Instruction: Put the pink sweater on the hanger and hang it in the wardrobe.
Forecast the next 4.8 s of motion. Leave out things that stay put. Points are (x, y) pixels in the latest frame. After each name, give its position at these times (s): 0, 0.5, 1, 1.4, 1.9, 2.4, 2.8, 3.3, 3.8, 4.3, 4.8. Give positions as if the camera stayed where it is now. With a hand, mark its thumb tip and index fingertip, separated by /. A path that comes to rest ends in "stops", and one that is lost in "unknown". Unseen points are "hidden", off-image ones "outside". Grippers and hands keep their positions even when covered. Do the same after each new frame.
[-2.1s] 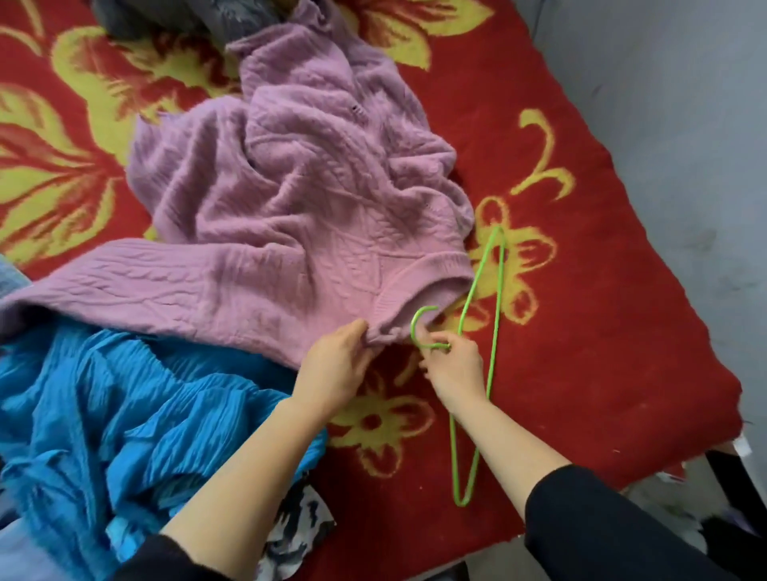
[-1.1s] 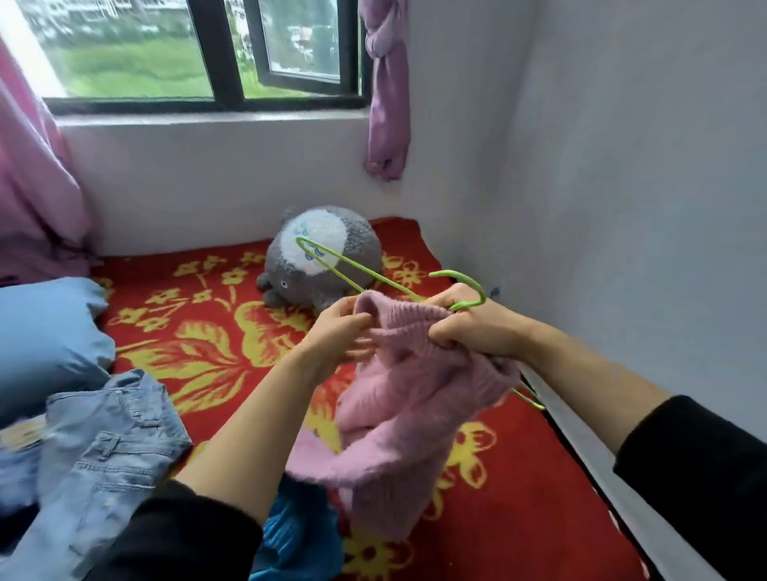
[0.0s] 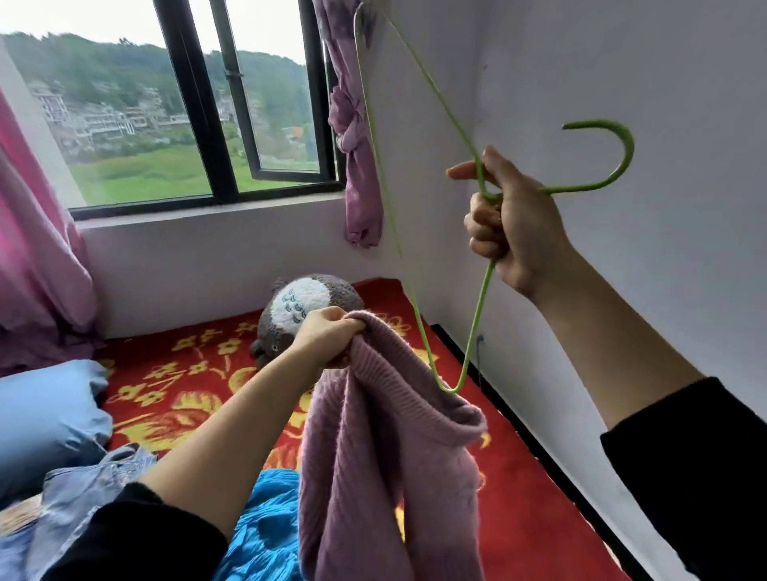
pink cable-knit sweater: (383, 461) (394, 448) (397, 420) (396, 423) (404, 422) (393, 377) (301, 386) (6, 570) hidden hidden hidden
green wire hanger: (449, 204) (402, 311) (415, 310) (421, 317) (407, 312) (376, 206) (275, 186) hidden hidden hidden hidden
left hand: (362, 324)/(353, 327) (321, 303)/(322, 306) (266, 299)/(267, 298) (253, 310)/(259, 310) (343, 286)/(343, 284) (248, 253)/(248, 287) (65, 229)/(92, 235) unknown
right hand: (485, 157)/(451, 179) (423, 297)/(420, 334) (429, 295)/(442, 324) (433, 305)/(449, 329) (390, 301)/(407, 314) (371, 201)/(364, 204) (263, 188)/(274, 198) unknown

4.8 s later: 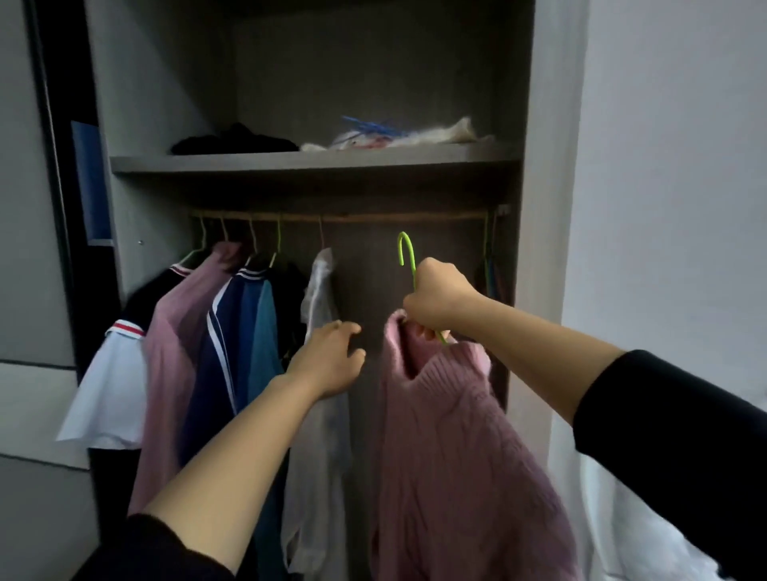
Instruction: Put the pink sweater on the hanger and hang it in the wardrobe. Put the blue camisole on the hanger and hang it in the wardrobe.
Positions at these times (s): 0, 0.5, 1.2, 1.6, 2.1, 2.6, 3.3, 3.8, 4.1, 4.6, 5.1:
pink cable-knit sweater: (461, 473) (410, 388) (389, 339) (372, 344) (355, 352) (355, 352) (355, 352) (355, 352) (355, 352) hidden hidden
green wire hanger: (422, 311) (348, 261) (326, 232) (317, 238) (325, 241) (325, 241) (325, 241) (325, 241) hidden hidden hidden
green wire hanger: (487, 270) (487, 270) (487, 270) (487, 270) (487, 270) (482, 292) (433, 283) (453, 350) outside hidden hidden
left hand: (364, 345)/(357, 318) (336, 273)/(336, 245) (326, 243)/(327, 204) (325, 240)/(326, 205) (386, 229)/(390, 202) (394, 240)/(394, 205) (398, 242)/(396, 205) (410, 257)/(405, 228) (531, 414)/(543, 365) unknown
right hand: (414, 298)/(418, 297) (371, 260)/(374, 261) (348, 242)/(349, 245) (332, 248)/(335, 252) (428, 247)/(435, 241) (475, 251)/(476, 250) (420, 243)/(423, 253) (437, 293)/(431, 293) outside/(615, 577) unknown

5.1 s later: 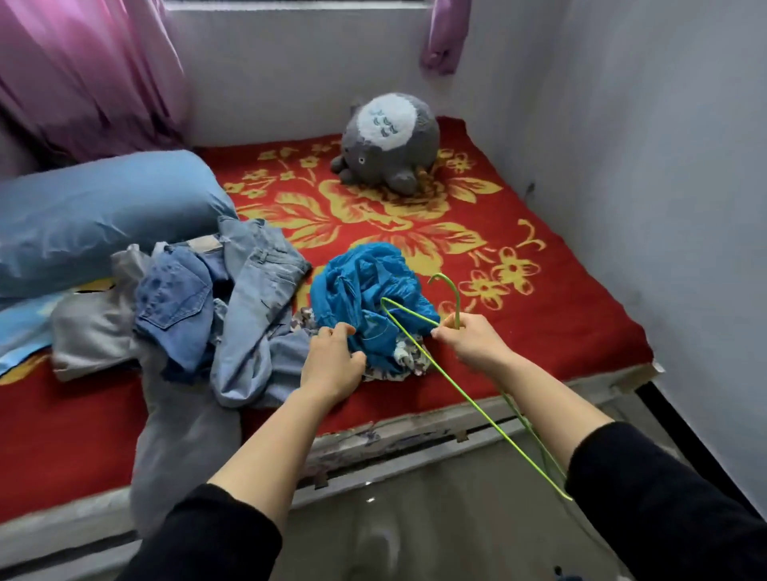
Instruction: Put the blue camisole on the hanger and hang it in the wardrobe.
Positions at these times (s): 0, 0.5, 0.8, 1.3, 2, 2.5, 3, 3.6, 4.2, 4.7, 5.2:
green wire hanger: (461, 365) (461, 306) (431, 311) (424, 302) (453, 160) (402, 173) (407, 136) (443, 41) (434, 99) (396, 69) (381, 48)
blue camisole: (372, 300) (377, 278) (373, 275) (369, 269) (354, 175) (358, 181) (375, 199) (376, 128) (352, 153) (365, 150) (373, 152)
left hand: (358, 349)/(351, 330) (379, 315)/(369, 315) (397, 327)/(387, 329) (323, 291)/(331, 292) (325, 88)/(334, 88) (349, 89)/(356, 88) (361, 176)/(339, 166) outside outside (364, 7)/(371, 2) outside/(350, 11)
right hand: (434, 334)/(440, 340) (442, 283)/(436, 283) (408, 298)/(414, 292) (411, 274)/(410, 278) (430, 120)/(433, 128) (372, 138)/(382, 131) (385, 109)/(394, 98) outside (445, 41)/(440, 63) (392, 9)/(391, 21) (431, 65)/(443, 74)

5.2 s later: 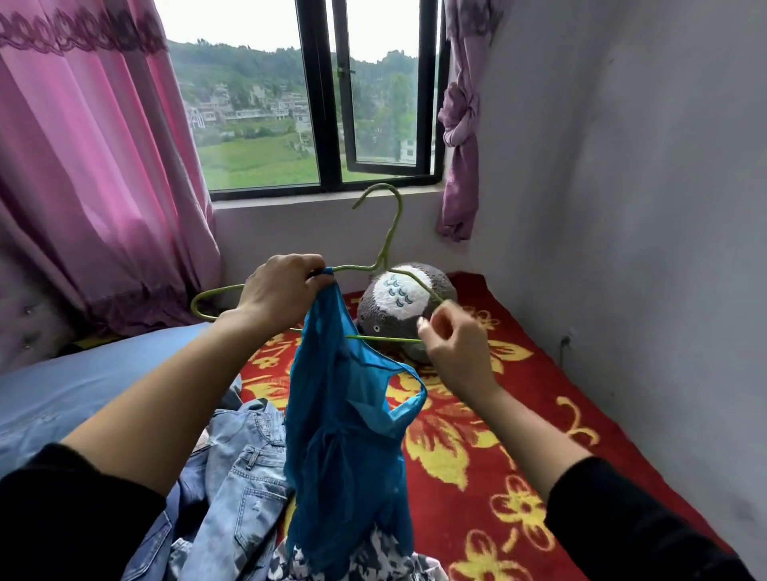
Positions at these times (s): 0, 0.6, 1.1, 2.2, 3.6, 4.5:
green wire hanger: (366, 300) (316, 306) (285, 309) outside hidden hidden
blue camisole: (350, 425) (346, 424) (345, 411) (111, 382) hidden hidden
left hand: (331, 268)/(327, 278) (277, 291)/(277, 293) (237, 287)/(232, 286) outside unknown
right hand: (420, 322)/(434, 334) (430, 355)/(420, 348) (404, 300)/(404, 301) outside unknown

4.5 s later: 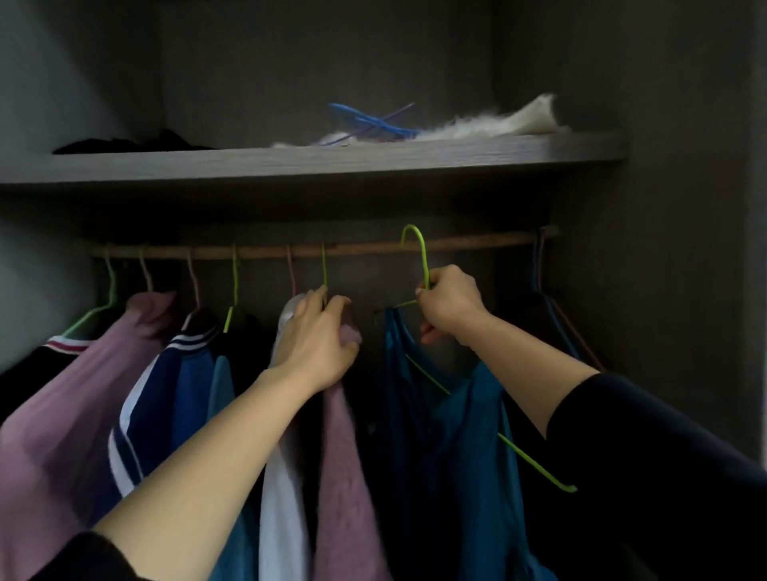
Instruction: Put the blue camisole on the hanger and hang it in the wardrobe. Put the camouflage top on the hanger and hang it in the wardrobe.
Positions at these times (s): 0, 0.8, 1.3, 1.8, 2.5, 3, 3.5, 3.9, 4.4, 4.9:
green wire hanger: (443, 353) (365, 325) (360, 334) (360, 334) (360, 334) (360, 334) hidden hidden hidden hidden
blue camisole: (449, 461) (392, 411) (382, 415) (382, 415) (382, 415) (382, 415) hidden hidden hidden hidden
blue wire hanger: (551, 311) (551, 311) (551, 311) (531, 331) (453, 347) (660, 541) hidden hidden hidden hidden
left hand: (355, 336)/(345, 291) (343, 274)/(347, 240) (378, 257)/(364, 237) (376, 262)/(364, 235) (375, 261)/(369, 231) (499, 310)/(480, 269) unknown
right hand: (418, 288)/(416, 292) (372, 293)/(369, 296) (483, 289)/(486, 283) (525, 294)/(526, 284) (438, 284)/(436, 301) (604, 393)/(595, 410) unknown

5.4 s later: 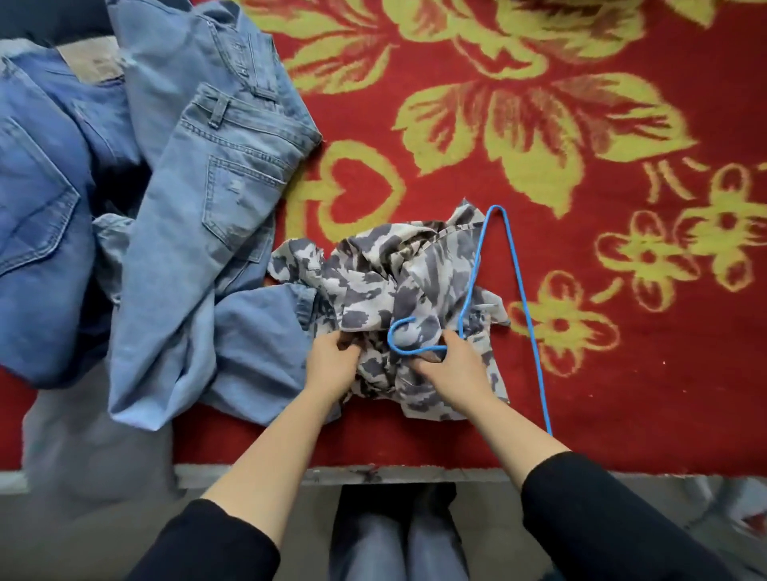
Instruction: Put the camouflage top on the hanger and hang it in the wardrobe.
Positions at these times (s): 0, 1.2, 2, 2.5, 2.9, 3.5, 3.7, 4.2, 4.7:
camouflage top: (395, 311) (397, 334) (435, 291) (664, 86) (735, 29) (418, 177) (424, 171) (467, 221) (471, 138)
blue wire hanger: (497, 335) (528, 389) hidden hidden hidden hidden hidden hidden hidden
left hand: (356, 347)/(359, 352) (407, 335)/(402, 341) unknown
right hand: (413, 358)/(428, 348) (508, 343)/(510, 381) unknown

